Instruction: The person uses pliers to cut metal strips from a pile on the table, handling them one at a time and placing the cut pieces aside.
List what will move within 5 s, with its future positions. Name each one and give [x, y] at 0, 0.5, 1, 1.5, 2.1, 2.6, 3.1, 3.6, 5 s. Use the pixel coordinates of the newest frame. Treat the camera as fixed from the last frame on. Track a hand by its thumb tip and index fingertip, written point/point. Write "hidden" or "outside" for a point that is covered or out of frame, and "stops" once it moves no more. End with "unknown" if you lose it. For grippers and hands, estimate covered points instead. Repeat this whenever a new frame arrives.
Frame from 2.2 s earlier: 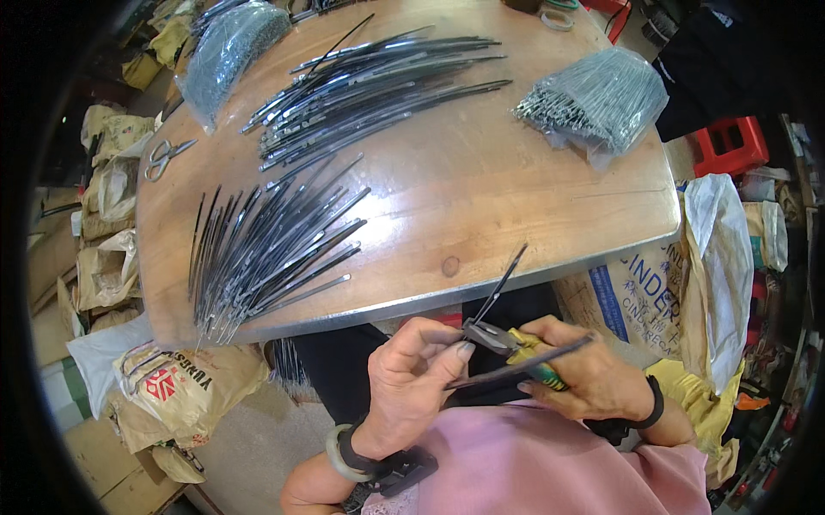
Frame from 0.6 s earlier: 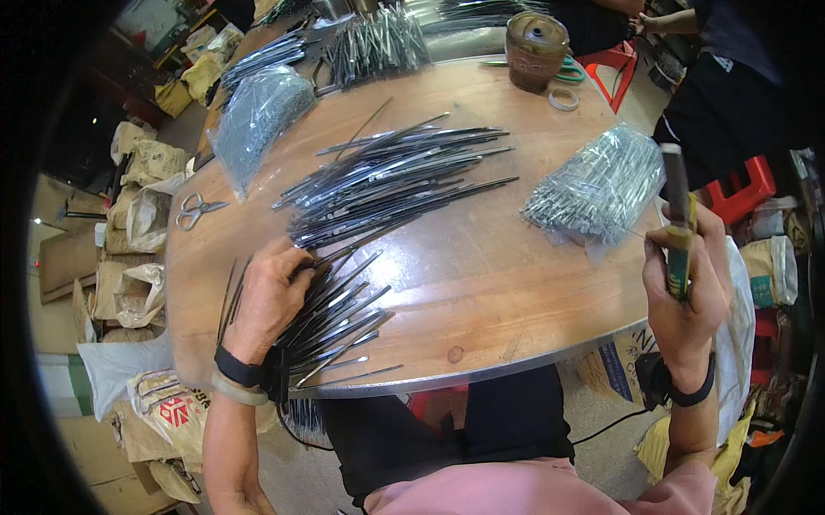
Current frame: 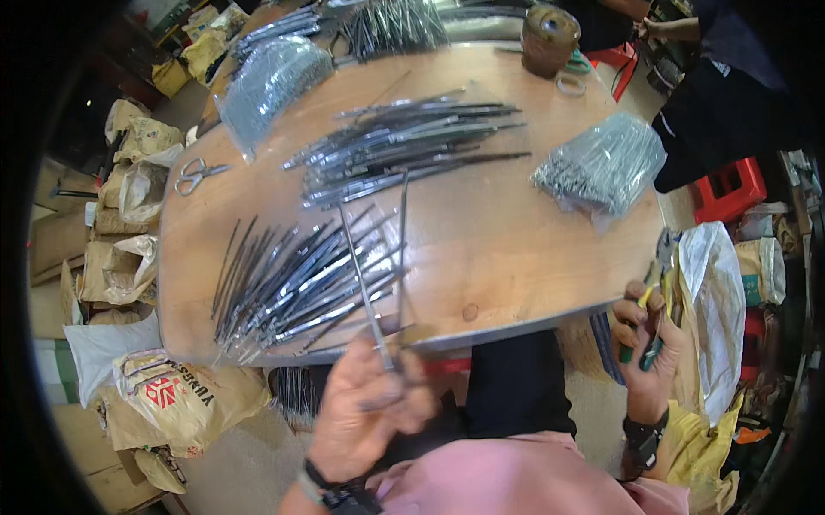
pliers with yellow-green handles: [657, 277] [655, 264] [631, 284] [504, 337] [513, 372] [515, 371] [546, 225] [582, 175] [624, 273]
folded dark metal strip: [374, 322] [412, 337] [404, 338] [446, 341] [477, 352] [507, 380] [354, 340] [322, 268] hidden
thin silver wire: hidden [568, 368] [537, 362] [499, 374] [501, 337] [500, 318] hidden hidden hidden
left hand: [399, 370]/[403, 325] [466, 387]/[470, 369] [475, 391]/[471, 379] [475, 405]/[473, 403] [478, 374]/[485, 376] [469, 367]/[468, 364] [320, 334]/[318, 329] [320, 307]/[314, 273] [434, 360]/[451, 343]
right hand: [660, 312]/[655, 293] [645, 317]/[633, 308] [588, 343]/[593, 327] [547, 362]/[536, 344] [531, 372]/[531, 361] [528, 407]/[509, 370] [543, 279]/[538, 252] [582, 194]/[585, 179] [637, 317]/[621, 306]

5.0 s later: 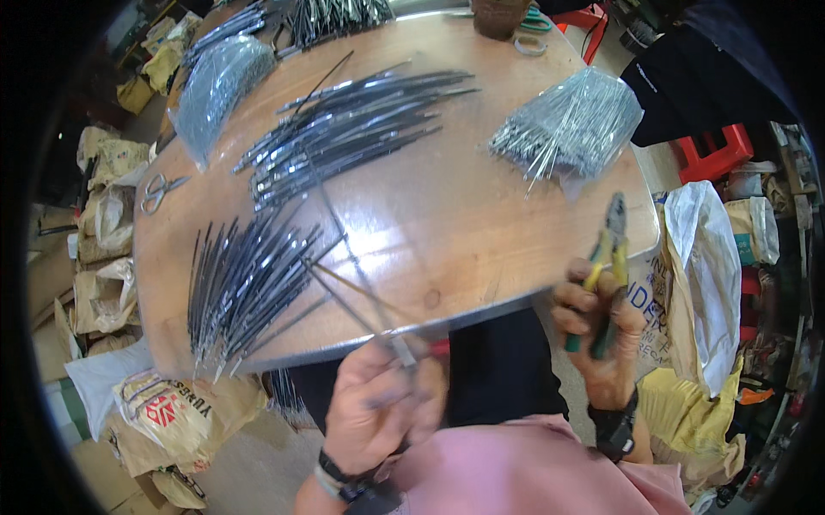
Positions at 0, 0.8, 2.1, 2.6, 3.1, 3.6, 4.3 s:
pliers with yellow-green handles: [608, 255] [637, 256] [522, 366] [504, 378] [444, 377] [524, 162] [705, 174]
folded dark metal strip: [367, 324] [369, 353] [449, 369] [488, 395] [402, 411] [262, 280] hidden
thin silver wire: hidden [523, 346] [476, 337] [482, 333] hidden hidden hidden
left hand: [391, 371]/[410, 349] [443, 385]/[446, 376] [450, 376]/[461, 380] [456, 382]/[447, 373] [375, 379]/[355, 375] [254, 300]/[242, 280] [289, 167]/[291, 152]
right hand: [625, 304]/[607, 292] [604, 315]/[598, 301] [518, 379]/[519, 361] [517, 414]/[503, 381] [487, 402]/[475, 366] [571, 199]/[560, 174] [647, 198]/[659, 180]

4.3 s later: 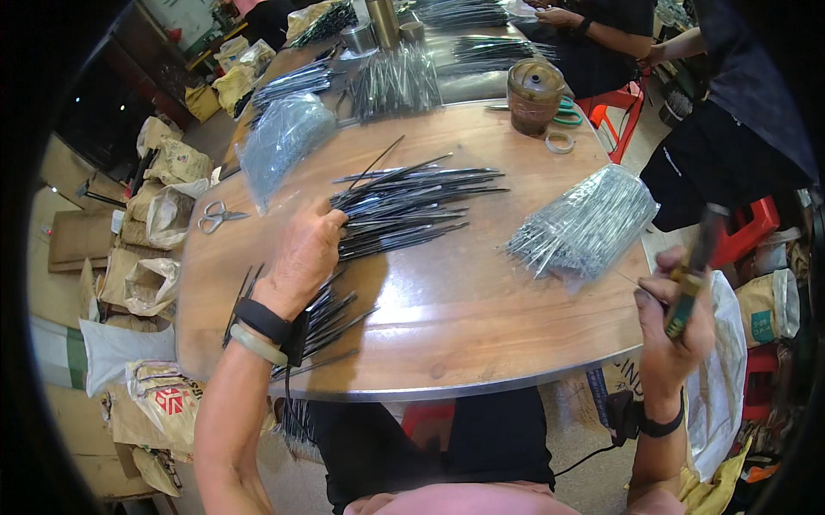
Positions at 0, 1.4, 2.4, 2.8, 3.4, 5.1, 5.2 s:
pliers with yellow-green handles: [692, 274] [489, 415] [509, 428] [497, 444] [518, 319] [636, 362] [625, 356]
folded dark metal strip: [380, 212] [461, 417] [452, 435] [488, 469] [324, 385] hidden hidden
folded dark metal strip: hidden hidden hidden hidden hidden [369, 382] [386, 387]
thin silver wire: [634, 282] [479, 445] [482, 416] [481, 405] hidden hidden hidden
left hand: [337, 235]/[340, 222] [455, 477]/[454, 475] [455, 443]/[464, 454] [451, 443]/[456, 436] [303, 385]/[310, 385] [381, 436]/[400, 394] [392, 446]/[412, 400]
right hand: [635, 298]/[645, 283] [515, 433]/[500, 419] [508, 441]/[504, 428] [505, 475]/[493, 447] [513, 365]/[510, 334] [637, 390]/[634, 374] [635, 398]/[629, 382]

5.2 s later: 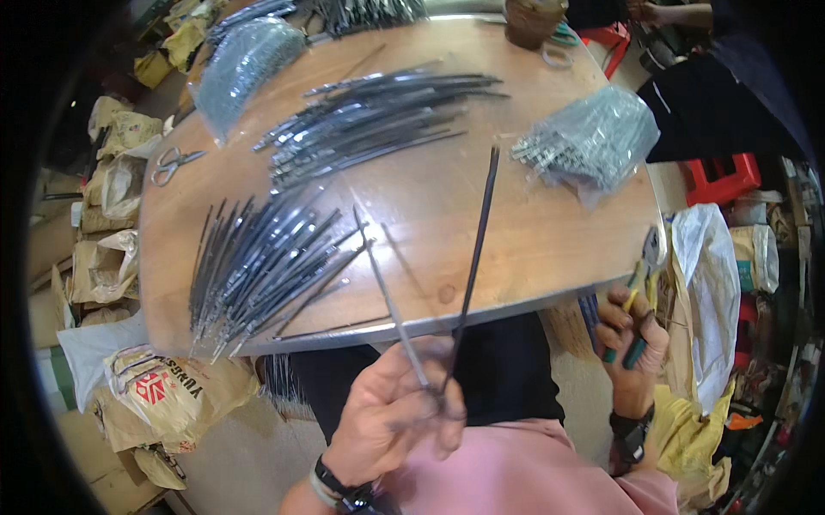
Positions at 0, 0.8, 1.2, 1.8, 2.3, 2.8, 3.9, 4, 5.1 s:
pliers with yellow-green handles: [642, 283] [525, 340] [506, 354] [555, 361] [504, 376] [501, 348] [546, 175] [500, 184] [695, 154]
folded dark metal strip: [400, 327] [454, 345] [459, 339] [465, 364] [502, 397] [320, 309] hidden hidden hidden
folded dark metal strip: hidden hidden hidden hidden hidden hidden [385, 164] [387, 161] [413, 323]
thin silver wire: hidden [496, 378] [476, 402] [490, 327] [489, 322] hidden hidden hidden hidden
left hand: [419, 401]/[430, 341] [466, 410]/[469, 397] [452, 405]/[470, 383] [471, 368]/[477, 368] [456, 368]/[457, 363] [286, 313]/[282, 305] [323, 195]/[323, 188] [324, 186]/[323, 183] [420, 380]/[428, 348]
right hand: [655, 326]/[647, 311] [550, 362]/[558, 344] [544, 365]/[535, 359] [546, 377]/[555, 357] [518, 407]/[506, 373] [498, 379]/[500, 357] [577, 201]/[571, 176] [547, 210]/[537, 188] [651, 173]/[654, 154]

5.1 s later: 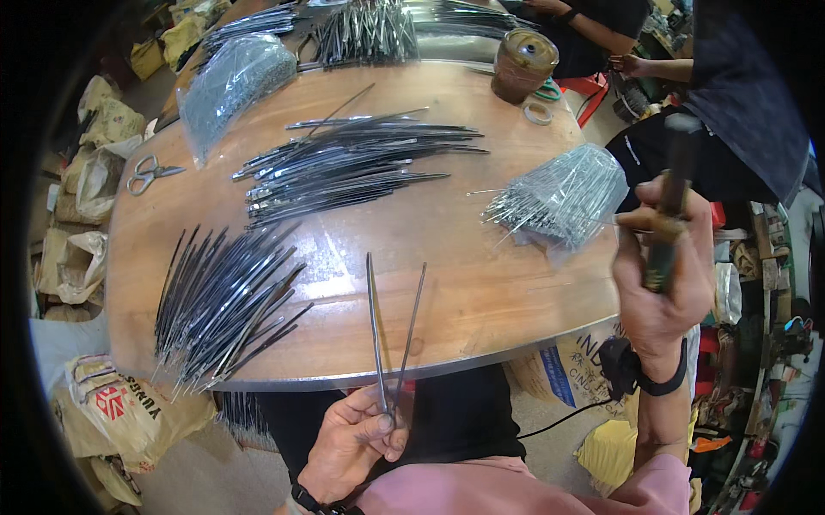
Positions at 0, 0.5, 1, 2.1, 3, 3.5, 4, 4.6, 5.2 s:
pliers with yellow-green handles: [669, 212] [617, 300] [579, 325] [460, 421] [462, 416] [471, 231] [569, 264] [600, 310] [587, 319]
folded dark metal strip: [379, 360] [359, 359] [381, 353] [443, 392] [457, 415] [269, 308] hidden hidden hidden
folded dark metal strip: hidden hidden hidden hidden hidden hidden hidden [278, 239] [333, 367]
thin silver wire: hidden [524, 320] [480, 381] [426, 460] [451, 366] hidden hidden hidden hidden
left hand: [386, 416]/[393, 384] [399, 421]/[406, 401] [424, 414]/[421, 403] [439, 436]/[459, 427] [423, 413]/[429, 409] [246, 340]/[236, 323] [281, 220]/[280, 200] [247, 245]/[246, 235] [402, 410]/[403, 404]
right hand: [623, 229]/[630, 212] [581, 336]/[583, 313] [545, 375]/[540, 363] [492, 424]/[491, 415] [481, 448]/[460, 415] [512, 268]/[494, 248] [546, 283]/[559, 273] [586, 338]/[585, 324] [552, 363]/[550, 356]

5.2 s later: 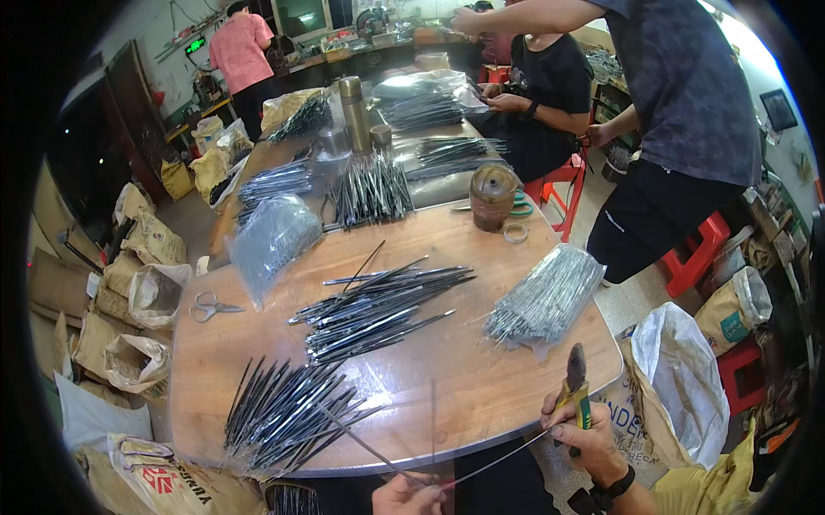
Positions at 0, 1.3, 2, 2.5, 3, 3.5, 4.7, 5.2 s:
pliers with yellow-green handles: [575, 391] [533, 434] [512, 443] [515, 446] [538, 419] [552, 403] [473, 477] [468, 487]
folded dark metal strip: [380, 457] [418, 467] [421, 463] [426, 464] [395, 459] [401, 451] hidden hidden
thin silver wire: [500, 458] [489, 481] [478, 483] [483, 488] [479, 477] [496, 461] hidden hidden
left hand: [437, 485]/[438, 480] [457, 498]/[461, 495] [455, 500]/[457, 499] [457, 501]/[457, 500] [437, 500]/[442, 495] [447, 493]/[445, 486] [445, 510]/[457, 501] [446, 494]/[451, 495]
right hand: [551, 432]/[550, 426] [517, 468]/[515, 458] [506, 473]/[504, 461] [507, 480]/[503, 471] [522, 455]/[522, 445] [545, 436]/[541, 426] [495, 488]/[475, 476] [492, 489]/[479, 483]

